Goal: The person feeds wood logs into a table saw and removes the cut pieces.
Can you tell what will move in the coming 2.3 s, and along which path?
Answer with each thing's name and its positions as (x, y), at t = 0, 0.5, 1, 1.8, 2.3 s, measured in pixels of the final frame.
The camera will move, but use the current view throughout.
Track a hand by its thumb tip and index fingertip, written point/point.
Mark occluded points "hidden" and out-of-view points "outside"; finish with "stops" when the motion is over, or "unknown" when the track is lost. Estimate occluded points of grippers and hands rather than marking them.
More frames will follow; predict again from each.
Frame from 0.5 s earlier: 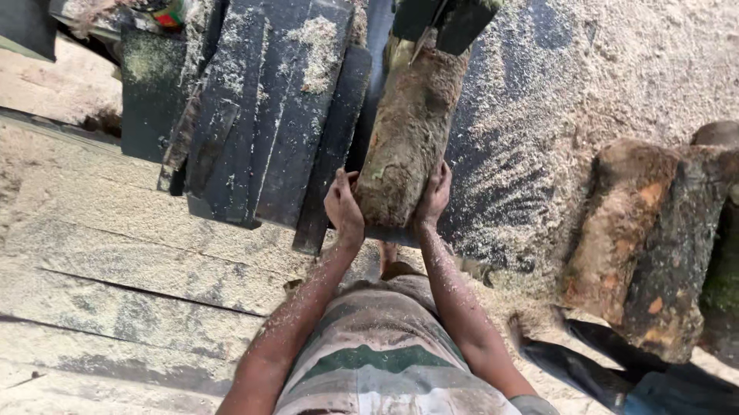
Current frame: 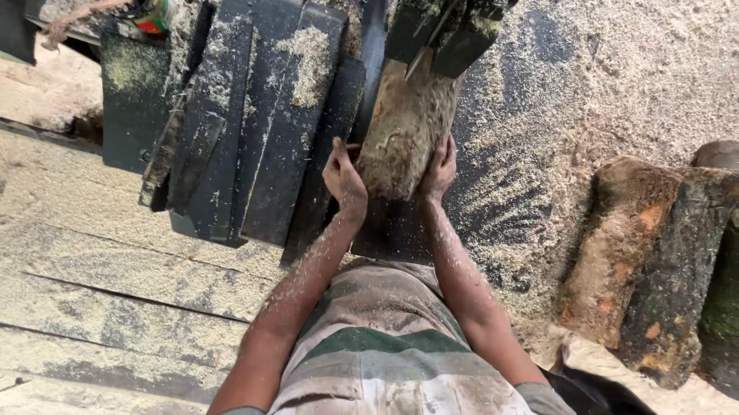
bark-covered wood log: (410, 124) (410, 108) (411, 88) (480, 15) (481, 192)
left hand: (334, 138)/(353, 158) (342, 102)/(362, 114) (358, 233)/(366, 234) (296, 303)/(304, 302) (304, 337)/(306, 336)
right hand: (440, 144)/(448, 135) (454, 108)/(454, 101) (469, 61)/(468, 62) (437, 205)/(455, 183) (423, 229)/(471, 206)

